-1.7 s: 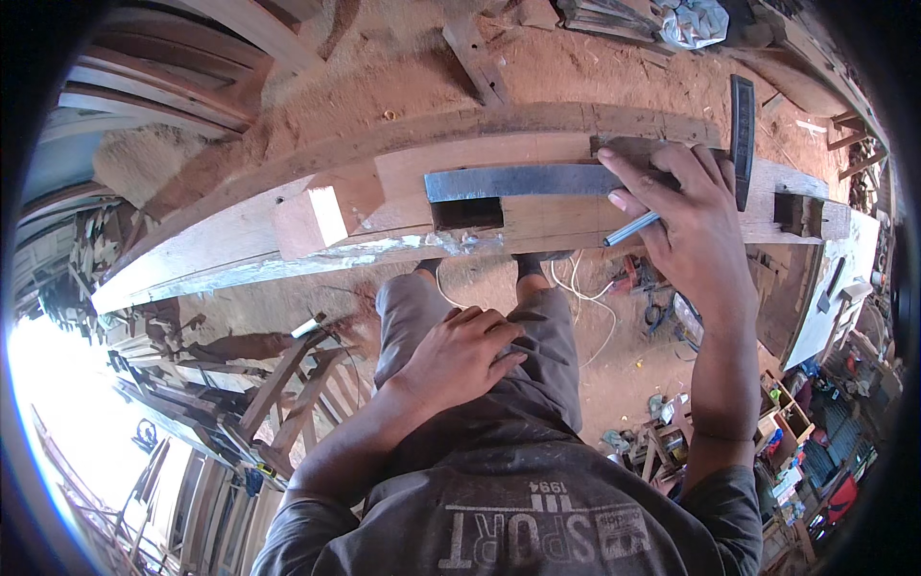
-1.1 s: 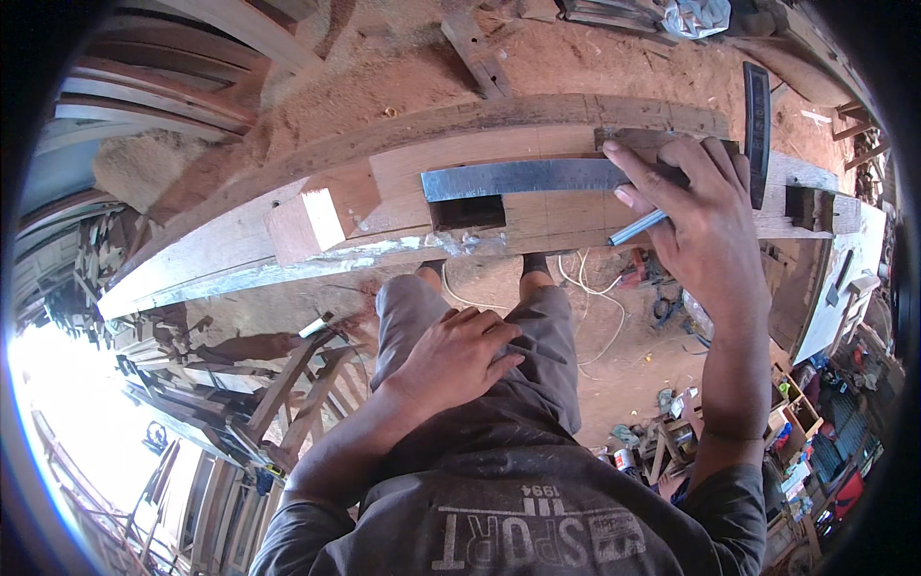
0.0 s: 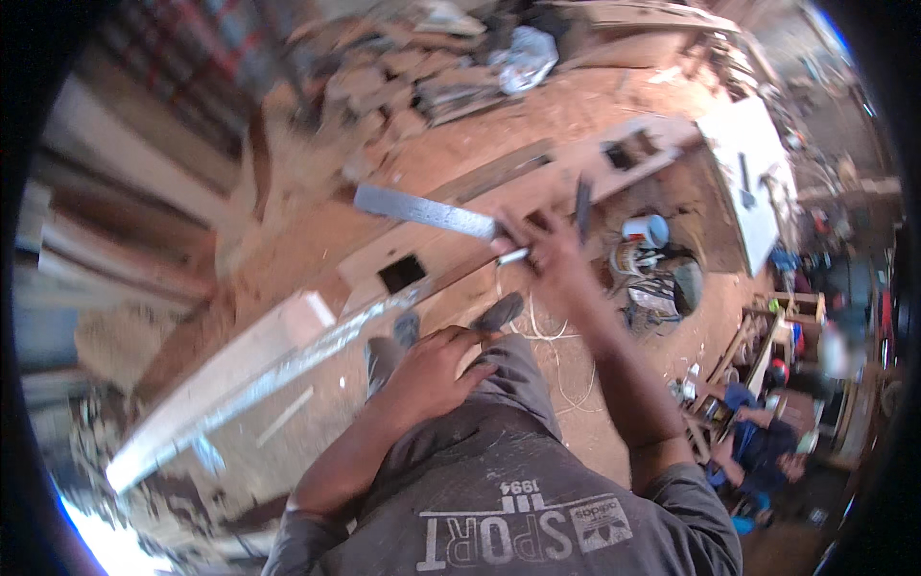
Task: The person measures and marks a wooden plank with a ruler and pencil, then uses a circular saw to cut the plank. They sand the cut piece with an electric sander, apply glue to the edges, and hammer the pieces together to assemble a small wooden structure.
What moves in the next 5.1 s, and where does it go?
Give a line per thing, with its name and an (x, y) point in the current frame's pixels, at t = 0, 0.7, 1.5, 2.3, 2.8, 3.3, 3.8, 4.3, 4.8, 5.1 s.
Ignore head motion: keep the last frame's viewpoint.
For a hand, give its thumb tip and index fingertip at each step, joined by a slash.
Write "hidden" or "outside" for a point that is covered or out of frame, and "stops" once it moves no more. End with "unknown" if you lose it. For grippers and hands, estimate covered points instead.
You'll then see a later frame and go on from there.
metal try square with black handle: (468, 222) (455, 223) (492, 247) (510, 206) (538, 222) (534, 210) (540, 210) stops
light blue striped pen: (512, 256) (553, 284) (729, 159) (607, 156) (643, 176) (622, 202) (634, 203) (659, 180) (609, 153) (608, 155)
short wooden plank with blue-painted edge: (668, 134) (668, 134) (689, 143) (582, 164) (587, 170) stops
left hand: (493, 364)/(483, 329) (476, 240)/(478, 248) (493, 267)/(476, 297) (501, 210)/(471, 247) (534, 216)/(499, 233) (531, 207)/(491, 222) (532, 205)/(490, 221) (529, 206)/(487, 224) (532, 206)/(493, 222) (532, 206)/(495, 221)
right hand: (510, 257)/(497, 212) (543, 279)/(544, 231) (722, 128)/(705, 130) (599, 156)/(594, 131) (617, 183)/(611, 152) (599, 200)/(602, 176) (611, 203)/(609, 176) (630, 162)/(617, 152) (587, 178)/(584, 172) (585, 181)/(584, 171)

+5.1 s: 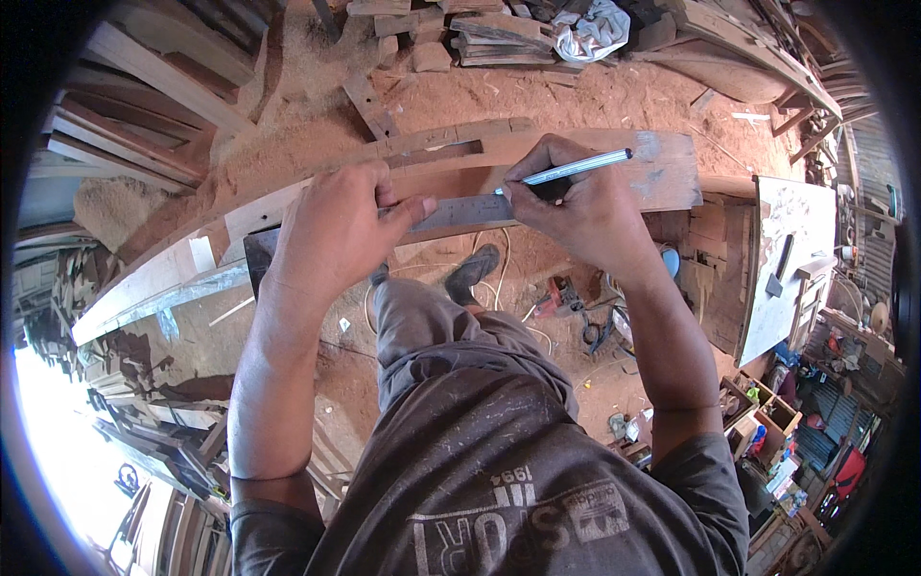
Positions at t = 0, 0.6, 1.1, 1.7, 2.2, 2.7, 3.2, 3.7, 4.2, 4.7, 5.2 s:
metal try square with black handle: (443, 212) (443, 213) (436, 183) (418, 159) (457, 157) (465, 139) (465, 129) (468, 139) (254, 161) (179, 227) (177, 225)
light blue striped pen: (567, 170) (567, 170) (625, 202) (523, 323) (510, 265) (616, 272) (568, 202) (543, 265) (353, 262) (230, 232) (214, 256)
left hand: (426, 207)/(374, 212) (428, 207)/(373, 214) (406, 180)/(373, 202) (479, 314)/(466, 232) (422, 257)/(468, 225) (418, 255)/(466, 219) (426, 254)/(466, 218) (431, 255)/(470, 221) (211, 231)/(203, 210) (172, 280)/(156, 274) (157, 260)/(145, 256)
right hand: (511, 196)/(521, 180) (511, 198)/(518, 182) (567, 182)/(560, 180) (477, 308)/(470, 280) (468, 241)/(454, 228) (584, 246)/(559, 225) (522, 189)/(525, 170) (519, 257)/(512, 235) (356, 284)/(376, 260) (264, 250)/(252, 201) (249, 263)/(260, 212)

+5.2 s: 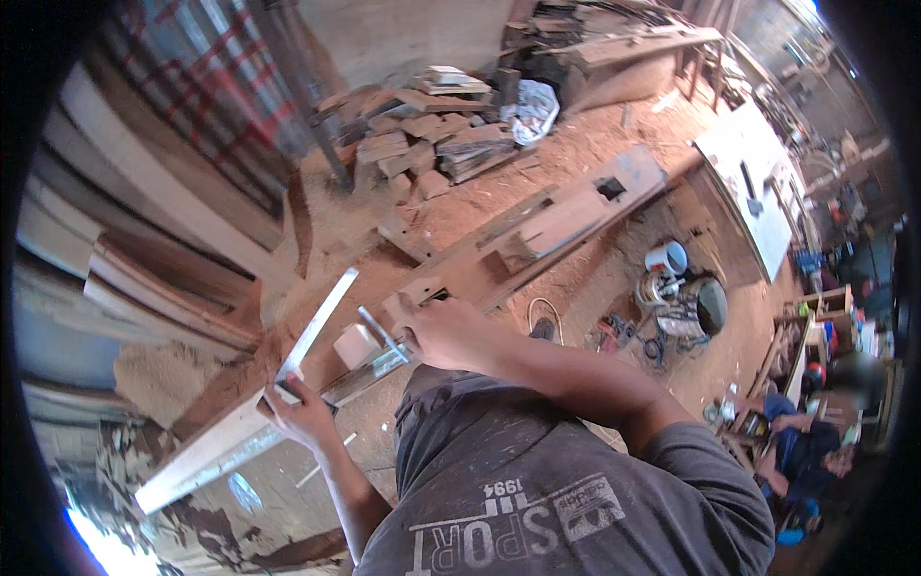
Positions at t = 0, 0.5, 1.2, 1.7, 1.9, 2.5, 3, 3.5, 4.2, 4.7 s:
metal try square with black handle: (307, 338) (339, 326) stops
short wooden plank with blue-painted edge: (551, 228) (548, 220) (589, 134) (529, 26) (564, 68) (618, 160) (637, 162) (619, 180) stops
red circular saw: (616, 333) (616, 333) (616, 333) (618, 332) (630, 343) (714, 332) (736, 213) (702, 190) stops
left hand: (289, 375)/(272, 374) (521, 270)/(497, 233) (567, 162)/(547, 135) (476, 96)/(412, 82) (523, 118)/(482, 103) (611, 191)/(588, 150) (630, 190)/(607, 157) (629, 190)/(615, 155) (631, 189)/(618, 153) (635, 186)/(616, 153)
right hand: (415, 334)/(409, 296) (568, 362)/(572, 349) (587, 357)/(587, 362) (593, 334)/(595, 334) (621, 347)/(626, 342) (709, 333)/(707, 330) (751, 238)/(738, 235) (719, 203)/(711, 200) (719, 192)/(714, 196) (721, 189)/(715, 198)

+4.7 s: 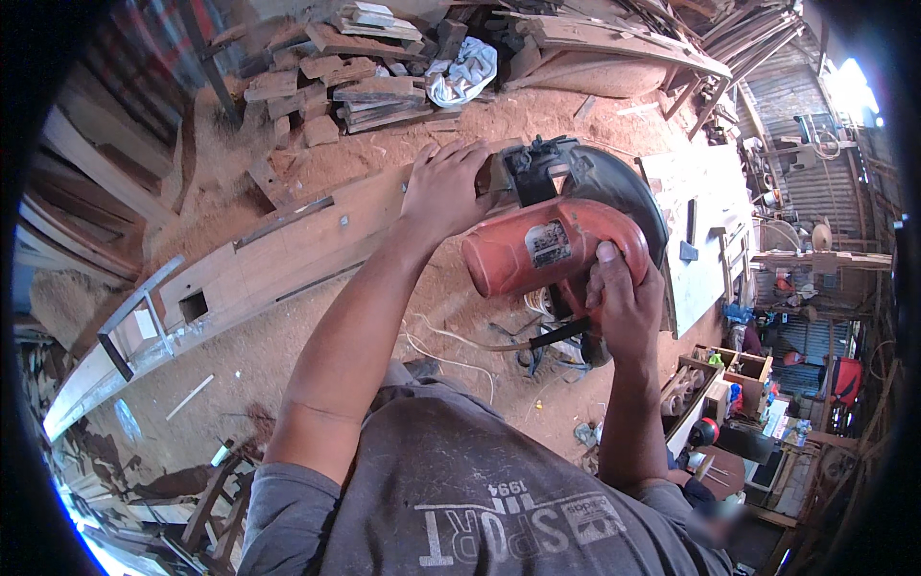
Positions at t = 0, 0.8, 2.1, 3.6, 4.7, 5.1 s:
red circular saw: (567, 230) (566, 228) (562, 218) (558, 206) (552, 188) (552, 178)
left hand: (494, 195)/(483, 145) (493, 196)/(485, 146) (471, 179)/(483, 148) (483, 187)/(482, 153) (484, 200)/(485, 156) (483, 207)/(490, 160)
right hand: (607, 243)/(594, 252) (605, 244)/(596, 242) (602, 232)/(591, 241) (597, 219)/(587, 231) (592, 202)/(580, 215) (590, 191)/(577, 203)

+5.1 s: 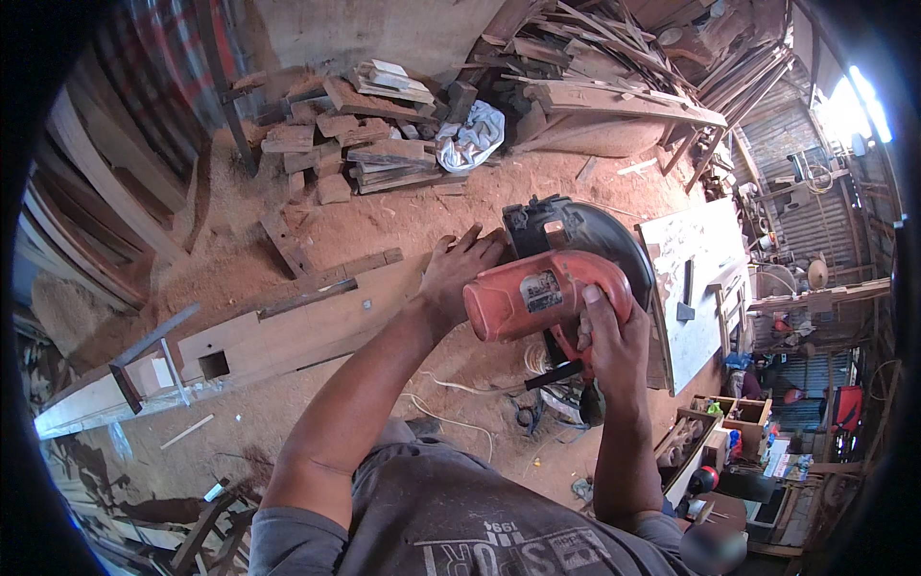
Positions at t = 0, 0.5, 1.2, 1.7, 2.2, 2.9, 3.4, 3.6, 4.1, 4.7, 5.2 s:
short wooden plank with blue-painted edge: hidden hidden (527, 256) (466, 244) (456, 235) (441, 221) (497, 263) stops
red circular saw: (561, 278) (556, 261) (612, 350) (517, 426) (497, 415) (490, 408) stops
small wooden offcut block with painted face: hidden hidden hidden (491, 318) (491, 318) (433, 362) (400, 393) (422, 404) (228, 387) (200, 367) (199, 362)
left hand: (493, 290)/(501, 243) (509, 311)/(523, 257) (512, 287)/(500, 229) (443, 278)/(431, 223) (369, 274)/(345, 217) (430, 284)/(411, 222) (480, 286)/(477, 220) (468, 388)/(465, 332) (183, 408)/(163, 395) (179, 374)/(156, 348) (221, 376)/(194, 324)
right hand: (595, 287)/(582, 297) (582, 262)/(571, 271) (641, 373)/(625, 367) (510, 423)/(515, 425) (479, 413)/(484, 414) (432, 368)/(439, 365) (393, 398)/(388, 403) (422, 404)/(425, 391) (249, 396)/(255, 334) (239, 365)/(218, 326) (245, 359)/(222, 314)

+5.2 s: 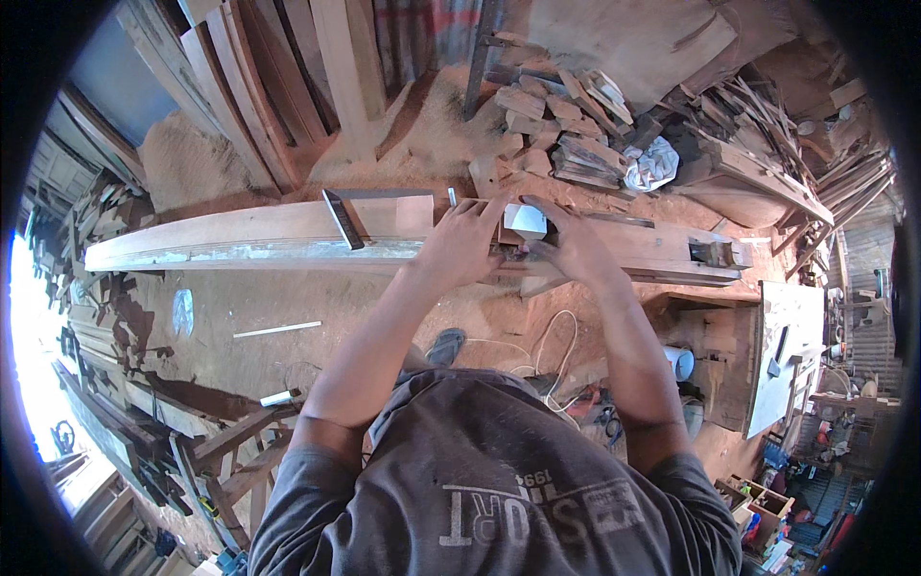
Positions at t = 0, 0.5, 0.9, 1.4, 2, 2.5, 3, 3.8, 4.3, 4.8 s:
left hand: (498, 254)/(500, 194) (500, 249)/(501, 204) (501, 250)/(507, 201) (498, 256)/(512, 210) (490, 254)/(500, 208) (494, 255)/(511, 207) (493, 253)/(501, 202) (491, 251)/(509, 203) (461, 298)/(460, 262) (461, 342)/(459, 317)
right hand: (532, 248)/(531, 199) (532, 253)/(528, 201) (531, 257)/(532, 203) (570, 286)/(590, 241) (568, 286)/(582, 246) (571, 283)/(583, 246) (569, 280)/(582, 244) (542, 264)/(550, 215) (530, 253)/(539, 213) (535, 252)/(547, 214)

